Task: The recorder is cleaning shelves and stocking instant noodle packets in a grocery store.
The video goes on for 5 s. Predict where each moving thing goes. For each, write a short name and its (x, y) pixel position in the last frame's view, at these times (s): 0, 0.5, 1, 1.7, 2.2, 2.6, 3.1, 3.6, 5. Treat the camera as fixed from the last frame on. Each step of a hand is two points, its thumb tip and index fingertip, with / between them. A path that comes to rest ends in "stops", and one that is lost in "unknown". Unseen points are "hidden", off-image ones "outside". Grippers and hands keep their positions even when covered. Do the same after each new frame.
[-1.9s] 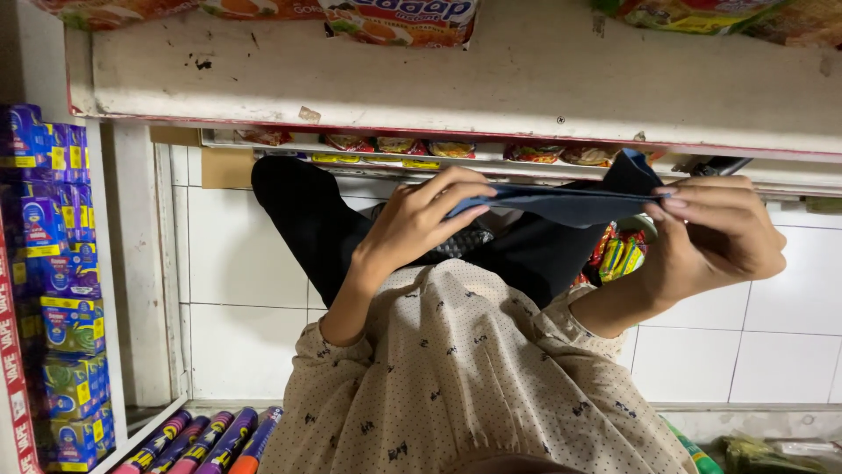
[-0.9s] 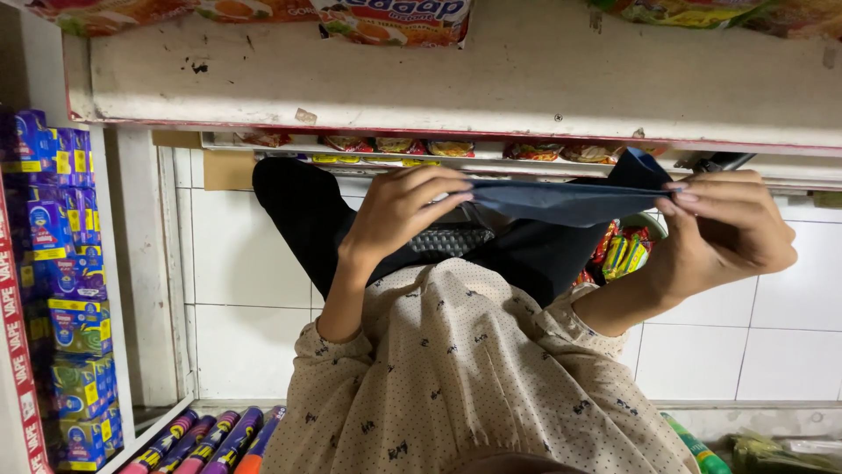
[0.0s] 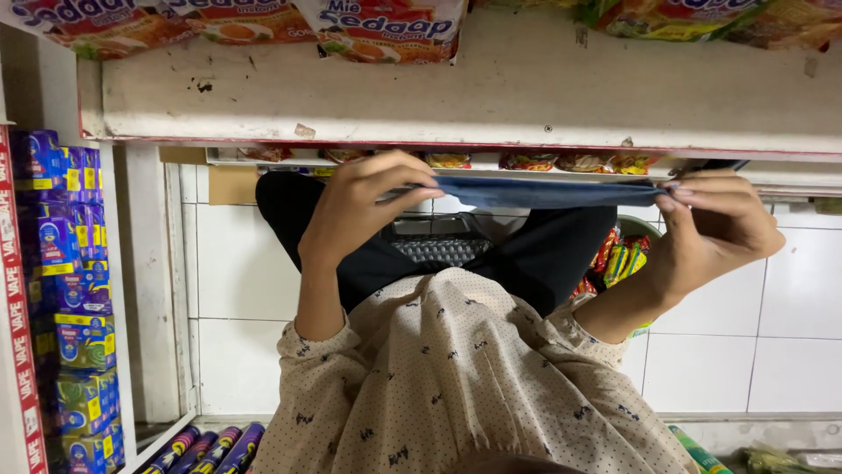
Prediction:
blue cleaning cloth: (542, 194) (530, 249) (515, 157) (531, 158) (495, 208) (506, 201) (507, 248) (504, 226) (541, 141)
left hand: (436, 198)/(430, 185) (394, 246)/(377, 198) (493, 199)/(474, 158) (510, 206)/(504, 166) (456, 183)/(461, 144) (469, 222)/(492, 195) (451, 232)/(469, 239) (453, 233)/(473, 250) (455, 169)/(449, 137)
right hand: (656, 181)/(686, 187) (686, 249)/(715, 226) (534, 197)/(550, 189) (524, 194)/(537, 179) (505, 245)/(507, 198) (531, 218)/(526, 200) (546, 238)/(534, 236) (567, 226)/(501, 174) (580, 162)/(551, 137)

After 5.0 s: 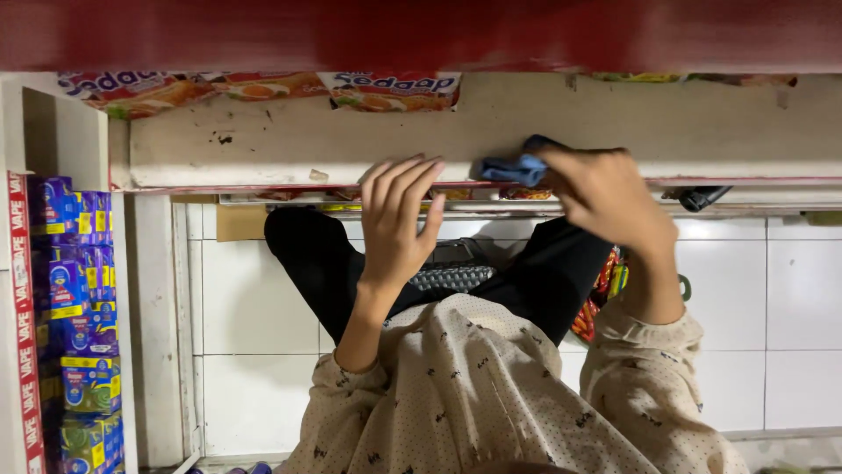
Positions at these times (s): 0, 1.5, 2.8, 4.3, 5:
blue cleaning cloth: (522, 163) (668, 125) (663, 125) (373, 171) (632, 166)
left hand: (442, 194)/(435, 165) (513, 174)/(502, 169) (464, 264)/(458, 256) (259, 226)/(233, 208) (315, 201)/(279, 186)
right hand: (560, 182)/(531, 160) (692, 115)/(691, 109) (688, 115)/(691, 107) (391, 180)/(385, 170) (647, 164)/(626, 163)

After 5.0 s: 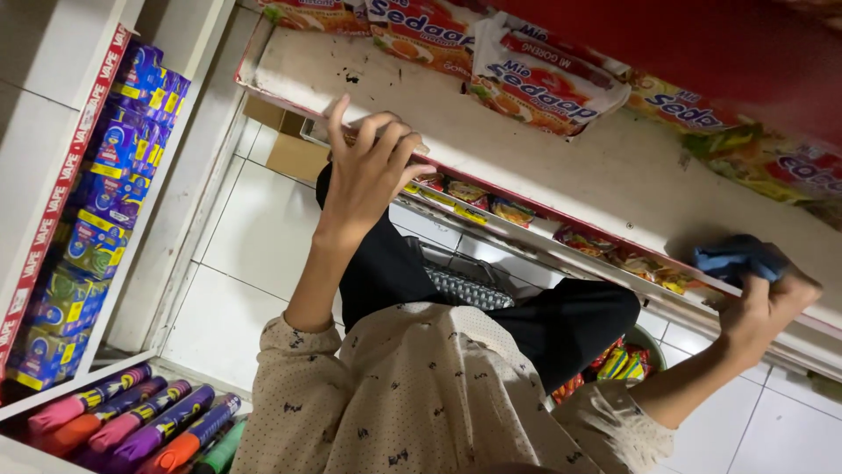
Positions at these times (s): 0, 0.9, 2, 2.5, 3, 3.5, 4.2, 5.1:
blue cleaning cloth: (737, 259) (732, 262) (739, 258) (737, 258) (742, 256) (422, 122) (636, 230) (757, 290)
left hand: (432, 167)/(412, 139) (421, 171)/(408, 145) (415, 131)/(409, 118) (407, 130)/(401, 126) (399, 192)/(385, 174) (388, 237)/(382, 230) (370, 234)/(371, 227) (435, 181)/(427, 162)
right hand: (754, 264)/(730, 255) (746, 279)/(723, 271) (748, 271)/(727, 265) (746, 277)/(729, 260) (757, 266)/(735, 267) (448, 159)/(414, 106) (663, 277)/(624, 221) (758, 333)/(738, 280)

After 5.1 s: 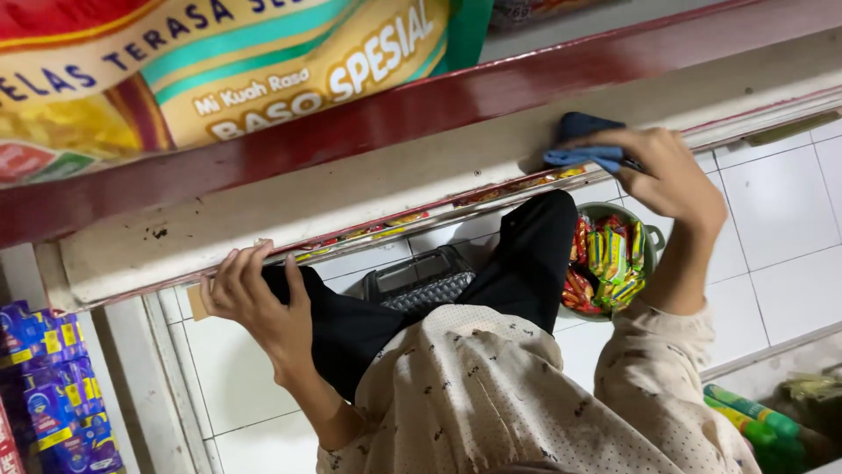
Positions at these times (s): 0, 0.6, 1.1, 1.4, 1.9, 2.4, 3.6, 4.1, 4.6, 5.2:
blue cleaning cloth: (588, 145) (430, 161) (648, 96) (630, 104) (452, 184) hidden (597, 77) (581, 110) stops
green and yellow Mie Sedaap noodle packet: hidden hidden hidden hidden hidden hidden (623, 264) (652, 262) (529, 289) (414, 215)
left hand: (294, 256)/(271, 250) (294, 255)/(273, 251) (290, 254)/(269, 249) (291, 247)/(269, 242) (291, 248)/(269, 242) (305, 240)/(274, 235) (679, 159)/(708, 131) (589, 226)/(607, 211) (483, 250)/(498, 249) (332, 237)/(355, 194)
right hand: (615, 175)/(571, 148) (466, 175)/(412, 146) (663, 112)/(638, 89) (651, 137)/(667, 120) (493, 183)/(483, 177) unknown

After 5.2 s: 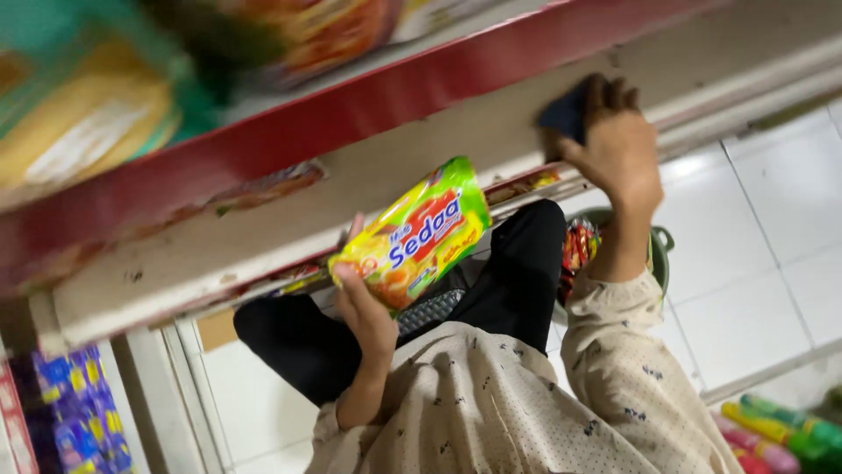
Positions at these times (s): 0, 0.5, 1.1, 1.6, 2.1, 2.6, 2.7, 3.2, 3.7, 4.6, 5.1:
blue cleaning cloth: (572, 113) (545, 191) (549, 153) (497, 242) (463, 296) (572, 212) (569, 236) (500, 302) (543, 258) (480, 256) (543, 281)
green and yellow Mie Sedaap noodle packet: (416, 237) (439, 217) (452, 243) (433, 236) (436, 248) (433, 273) (438, 274) (430, 257) (419, 252) (426, 259) (429, 251)
left hand: (339, 266)/(359, 221) (371, 250)/(392, 205) (374, 285)/(405, 230) (347, 278)/(384, 231) (340, 296)/(368, 249) (326, 304)/(362, 257) (324, 305)/(363, 255) (350, 252)/(411, 222) (409, 259)/(402, 223) (432, 275)/(425, 245) (396, 256)/(415, 220)
right hand: (557, 137)/(602, 74) (547, 209)/(559, 171) (509, 172)/(508, 141) (470, 243)/(472, 224) (441, 296)/(443, 285) (620, 209)/(558, 180) (608, 236)/(551, 199) (471, 315)/(472, 316) (504, 256)/(516, 229) (460, 262)/(459, 234) (510, 297)/(511, 255)

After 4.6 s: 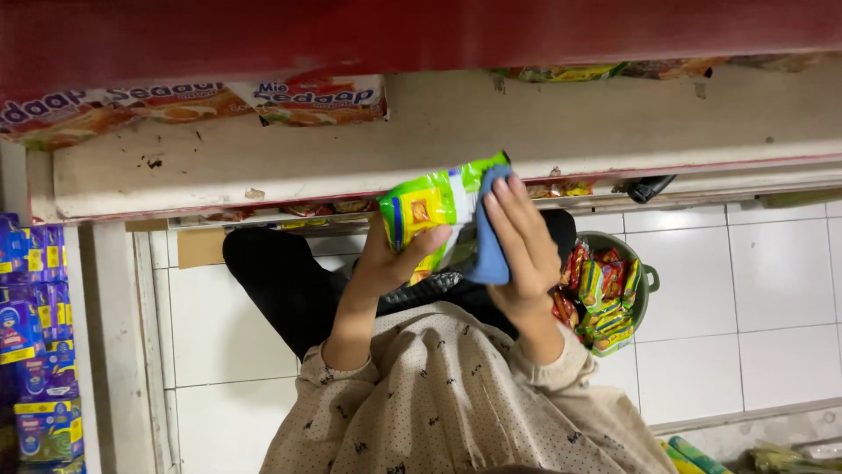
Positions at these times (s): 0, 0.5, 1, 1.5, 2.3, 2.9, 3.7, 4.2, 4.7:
blue cleaning cloth: (492, 230) (547, 271) (438, 292) (460, 273) (499, 251) (382, 179) (300, 190) stops
green and yellow Mie Sedaap noodle packet: (442, 215) (447, 209) (412, 188) (395, 201) (419, 259) (329, 304) (366, 274) (448, 225) (530, 225)
left hand: (444, 232)/(445, 201) (414, 202)/(439, 175) (352, 182)/(396, 156) (334, 202)/(377, 171) (377, 253)/(417, 249) (269, 312)/(300, 292) (314, 275)/(352, 253) (307, 239)/(396, 207) (533, 353)/(521, 230)
right hand: (481, 225)/(491, 195) (523, 271)/(537, 230) (425, 299)/(419, 269) (451, 274)/(445, 250) (481, 237)/(478, 221) (386, 203)/(386, 166) (402, 223)/(395, 209) (536, 197)/(529, 206) (625, 284)/(617, 266)

